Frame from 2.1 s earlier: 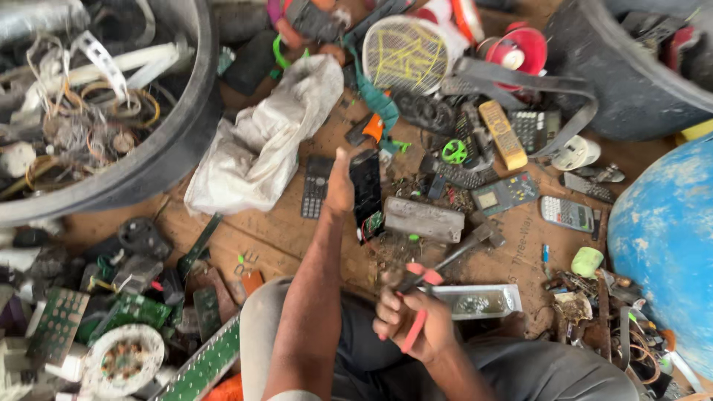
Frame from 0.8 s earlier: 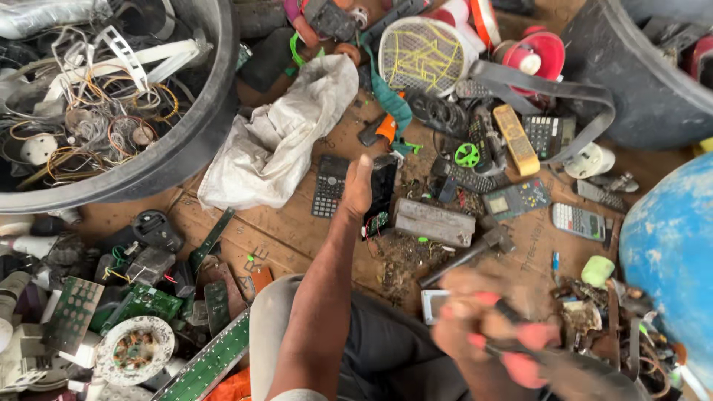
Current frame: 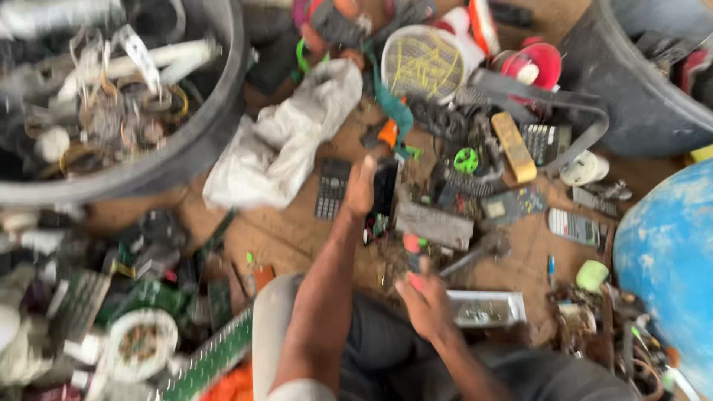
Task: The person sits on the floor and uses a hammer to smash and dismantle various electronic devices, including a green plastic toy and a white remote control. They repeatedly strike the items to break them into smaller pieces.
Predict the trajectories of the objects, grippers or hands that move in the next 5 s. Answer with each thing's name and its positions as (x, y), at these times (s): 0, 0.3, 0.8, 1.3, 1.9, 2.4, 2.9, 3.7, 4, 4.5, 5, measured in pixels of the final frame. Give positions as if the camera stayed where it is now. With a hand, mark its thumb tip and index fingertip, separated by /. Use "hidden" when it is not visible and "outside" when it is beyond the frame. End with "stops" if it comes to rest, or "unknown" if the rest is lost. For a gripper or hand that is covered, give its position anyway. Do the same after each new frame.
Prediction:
red-handled pliers: (413, 254) (397, 257) (398, 261) (396, 262) (404, 280) (449, 293) (450, 243) (444, 272) (448, 280) stops
black rectangular device casing: (383, 195) (385, 195) (384, 196) (384, 200) (388, 198) (382, 203) (370, 192) (400, 230) (374, 223) (344, 196) (382, 237)
left hand: (369, 159)/(387, 160) (374, 159)/(386, 172) (377, 162)/(383, 172) (379, 168)/(384, 173) (388, 170)/(395, 171) (380, 167)/(388, 162) (341, 146)/(353, 166) (401, 206)/(402, 193) (326, 169)/(326, 164) (288, 163)/(302, 158) (345, 181)/(356, 181)
right hand: (401, 286)/(408, 282) (397, 289)/(400, 275) (394, 296)/(395, 292) (393, 294)/(402, 268) (402, 299)/(413, 279) (409, 271)/(409, 263) (432, 274)/(436, 270) (407, 273)/(407, 283) (414, 277)/(409, 291) (446, 278)/(454, 265) (400, 298)/(431, 247)

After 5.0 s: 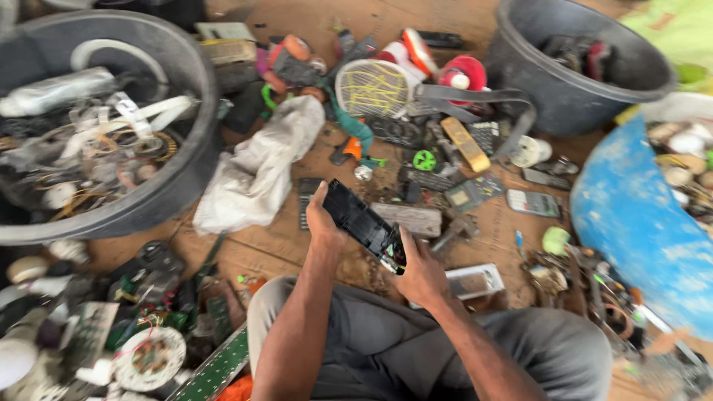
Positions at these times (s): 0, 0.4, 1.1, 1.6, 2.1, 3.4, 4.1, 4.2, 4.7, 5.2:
red-handled pliers: (426, 252) (426, 252) (426, 252) (426, 252) (426, 252) (426, 252) (426, 252) (426, 252) (425, 261) (454, 245)
black rectangular device casing: (363, 225) (502, 174) hidden hidden hidden hidden hidden hidden hidden hidden
white rectangular plastic frame: (463, 284) (463, 284) (455, 281) (484, 257) (443, 245) (427, 244) (624, 4) (615, 31) (590, 43) hidden
dark scientific calculator: (309, 203) (309, 203) (309, 203) (309, 203) (309, 203) (309, 203) (309, 203) (327, 198) (353, 202) (351, 196)
left hand: (324, 184)/(335, 184) (339, 183)/(334, 180) (365, 192)/(361, 192) (383, 209)/(381, 208) (414, 217)/(423, 214) (414, 212)/(418, 211) (328, 202)/(315, 203) (333, 207)/(315, 197) (361, 210)/(334, 198) (403, 215)/(389, 203)
right hand: (387, 274)/(404, 224) (508, 208)/(529, 169) (471, 283)/(455, 267) (503, 253)/(500, 251) (443, 245)/(439, 240) (539, 265)/(521, 248) (483, 167)/(477, 169) (438, 235)/(432, 229) (423, 274)/(433, 251) (455, 245)/(455, 232)

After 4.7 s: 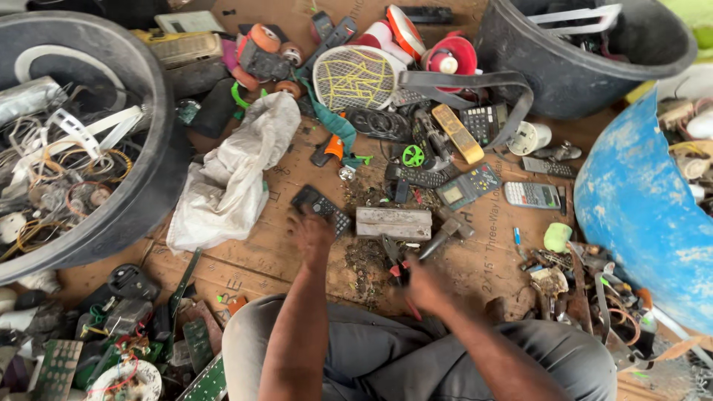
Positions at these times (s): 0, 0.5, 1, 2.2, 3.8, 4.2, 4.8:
red-handled pliers: (400, 271) (432, 253) hidden (451, 261) stops
black remote control: hidden hidden hidden (371, 155) (373, 249) (497, 191) (557, 228)
left hand: (332, 216)/(302, 205) (373, 225)/(358, 211) (389, 283)/(384, 278) (374, 233)/(363, 224) (369, 225)/(374, 218) (355, 215)/(358, 211) (359, 221)/(363, 223)
right hand: (400, 283)/(410, 257) (434, 249)/(434, 234) (382, 198)/(394, 179) (392, 156)/(399, 149) (378, 292)/(392, 264) (465, 252)/(459, 250) (485, 226)/(490, 225)

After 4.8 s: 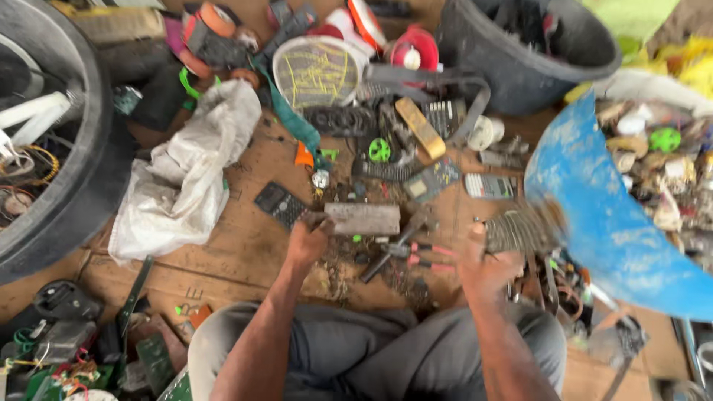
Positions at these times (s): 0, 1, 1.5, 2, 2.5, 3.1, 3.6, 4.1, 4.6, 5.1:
black remote control: (521, 228) (368, 269) (337, 274) (321, 248) (357, 270) (321, 266) (329, 284) (341, 267) (314, 260) (353, 259)
narrow green circuit board: hidden hidden (406, 245) (394, 234) (391, 254) (387, 275) stops
left hand: (329, 223)/(333, 224) (374, 248)/(369, 245) (343, 245)/(339, 241) (330, 226)/(318, 217) (352, 231)/(350, 226) (304, 212)/(310, 216) (330, 216)/(343, 229) (325, 226)/(325, 212) (312, 219)/(312, 218) (346, 230)/(346, 225)
right hand: (456, 227)/(460, 226) (369, 263)/(362, 257) (413, 234)/(396, 239) (382, 239)/(399, 218) (369, 251)/(363, 250) (332, 303)/(332, 300) (366, 259)/(359, 252) (360, 283)/(342, 286) (428, 231)/(440, 237) (372, 253)/(362, 266)

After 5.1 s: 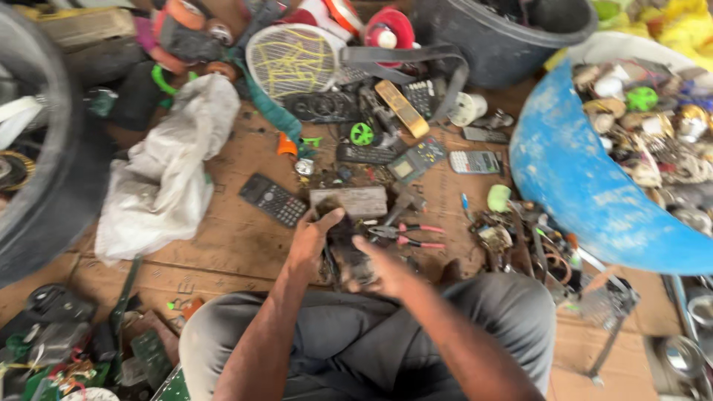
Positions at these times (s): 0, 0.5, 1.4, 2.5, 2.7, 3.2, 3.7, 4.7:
dark scientific calculator: (273, 199) (273, 199) (273, 199) (281, 201) (283, 207) (270, 195) (348, 218) (430, 205)
black remote control: (345, 242) (330, 238) (348, 245) hidden hidden hidden hidden hidden
narrow green circuit board: (383, 258) (383, 258) (383, 258) (362, 250) (365, 255) (384, 250) (373, 263) (373, 263)
left hand: (335, 214)/(335, 209) (325, 217)/(324, 206) (345, 224)/(343, 209) (269, 185)/(268, 185) (291, 215)/(286, 190) (301, 212)/(280, 183) (313, 192)/(316, 193) (331, 198)/(331, 197)
right hand: (363, 234)/(355, 249) (434, 214)/(440, 208) (394, 232)/(405, 213) (367, 274)/(364, 258) (366, 280)/(359, 258) (361, 288)/(361, 273) (361, 239)/(375, 233) (435, 219)/(450, 224)

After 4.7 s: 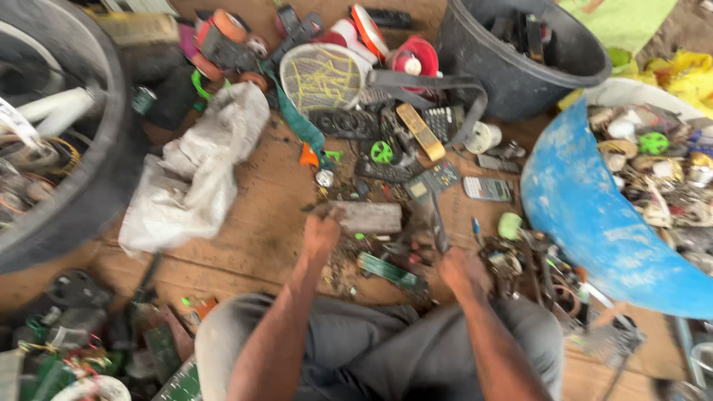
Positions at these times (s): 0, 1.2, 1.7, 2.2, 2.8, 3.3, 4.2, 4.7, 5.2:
dark scientific calculator: (438, 226) (387, 245) (388, 249) (677, 174) (396, 222) (392, 224) (373, 242) (282, 209) (259, 216)
left hand: (341, 213)/(341, 212) (382, 250)/(388, 234) (381, 253)/(389, 231) (345, 218)/(344, 209) (351, 228)/(349, 224) (359, 228)/(358, 227) (371, 242)/(364, 232) (268, 210)/(260, 205) (233, 202)/(185, 185)
right hand: (443, 240)/(457, 247) (388, 268)/(393, 262) (384, 271)/(389, 265) (564, 190)/(572, 177) (408, 237)/(424, 224) (383, 255)/(415, 222) (361, 269)/(392, 231) (363, 287)/(368, 250) (350, 290)/(349, 261)

